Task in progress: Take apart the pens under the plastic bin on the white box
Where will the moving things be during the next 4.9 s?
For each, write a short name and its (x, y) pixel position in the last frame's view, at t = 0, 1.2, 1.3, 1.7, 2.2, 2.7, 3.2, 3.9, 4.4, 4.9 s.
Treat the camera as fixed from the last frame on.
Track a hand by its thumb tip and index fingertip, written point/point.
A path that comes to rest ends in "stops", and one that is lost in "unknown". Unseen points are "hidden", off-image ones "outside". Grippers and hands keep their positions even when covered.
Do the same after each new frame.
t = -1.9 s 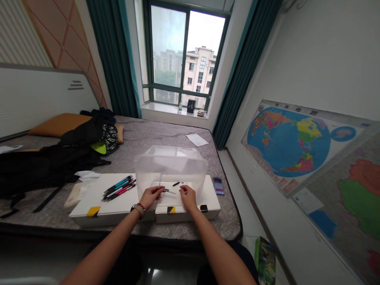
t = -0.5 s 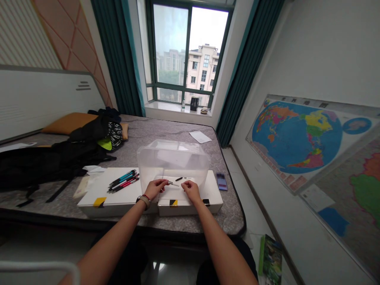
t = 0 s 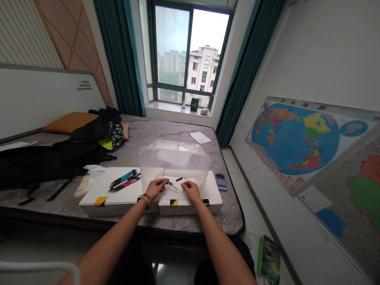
clear pen with black grip: (168, 183) (173, 186) (172, 184) (171, 183) (182, 185) stops
left hand: (168, 181)/(169, 180) (177, 185)/(178, 184) (175, 183)/(176, 182) (175, 182)/(176, 182) (177, 182)/(179, 183) (182, 178)/(183, 180) (177, 180)/(177, 180) (175, 183)/(174, 182) (173, 181)/(172, 186) (173, 180)/(172, 185)
right hand: (182, 184)/(182, 185) (176, 191)/(177, 190) (177, 190)/(177, 185) (183, 183)/(181, 182) (184, 181)/(181, 182) (183, 184)/(181, 183) (182, 185)/(183, 184) (185, 179)/(183, 189) stops

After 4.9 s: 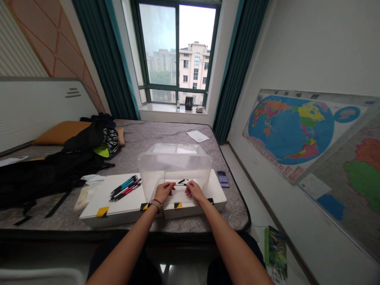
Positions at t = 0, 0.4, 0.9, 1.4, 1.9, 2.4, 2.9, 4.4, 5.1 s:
thin pen refill: (176, 185) (176, 184) (175, 184) (177, 187) (176, 187) (175, 185) (174, 184) (184, 185) (185, 185)
left hand: (175, 183)/(175, 188) (174, 183)/(174, 189) (174, 183)/(174, 182) (179, 189)/(179, 185) (179, 188)/(179, 187) (177, 185)/(178, 187) (175, 183)/(176, 184) (176, 187)/(180, 184) (181, 183)/(186, 181)
right hand: (187, 182)/(187, 188) (187, 183)/(188, 187) (186, 184)/(188, 179) (187, 182)/(186, 181) (188, 182)/(187, 180) (190, 178)/(190, 180) (187, 180)/(190, 178) (188, 183)/(187, 183) (188, 183)/(188, 185)

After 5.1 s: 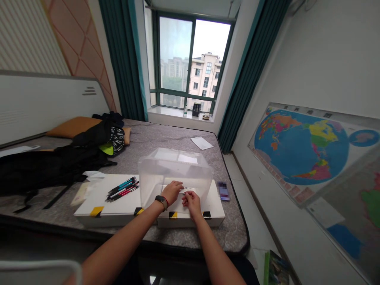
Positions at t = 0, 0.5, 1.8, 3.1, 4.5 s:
black pen: hidden hidden (126, 183) (177, 191) (177, 192)
left hand: (180, 192)/(185, 191) (130, 203)/(134, 199) (126, 187)/(126, 187) (178, 195)/(179, 193) (176, 196)/(176, 193)

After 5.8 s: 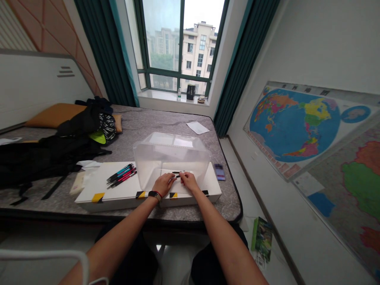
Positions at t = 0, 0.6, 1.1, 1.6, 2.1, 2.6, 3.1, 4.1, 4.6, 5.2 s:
right hand: (181, 173)/(181, 180) (181, 173)/(181, 177) (182, 172)/(183, 177) (182, 174)/(182, 175) (182, 173)/(183, 175) (182, 173)/(183, 175) (183, 172)/(183, 175) (182, 176)/(181, 173) (183, 174)/(182, 173) (186, 171)/(188, 169)

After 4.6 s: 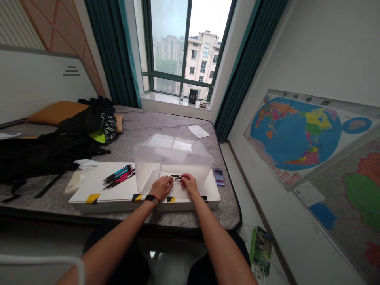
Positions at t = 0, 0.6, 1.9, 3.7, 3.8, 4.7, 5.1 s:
left hand: (173, 182)/(174, 181) (171, 181)/(171, 182) (172, 181)/(174, 181) (172, 172)/(173, 178) stops

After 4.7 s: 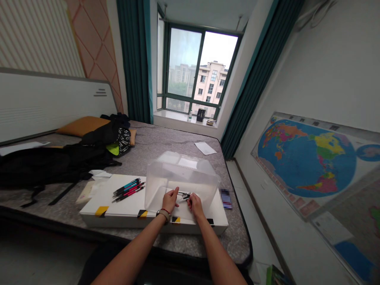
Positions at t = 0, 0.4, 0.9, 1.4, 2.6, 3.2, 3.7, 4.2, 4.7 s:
thin ink refill with dark tip: (180, 192) (180, 192) (179, 192) (181, 193) (181, 194) (181, 192) (180, 191) (178, 192) (139, 186)
left hand: (179, 189)/(177, 198) (178, 189)/(176, 198) (175, 187)/(176, 196) (181, 191)/(180, 200) (181, 191)/(181, 196) (184, 193)/(184, 197) (182, 177)/(183, 181) (176, 184)/(179, 189) (138, 191)/(137, 191)
right hand: (191, 194)/(190, 201) (191, 193)/(190, 202) (191, 192)/(189, 196) (188, 194)/(187, 197) (193, 191)/(192, 193) (189, 195)/(188, 198) stops

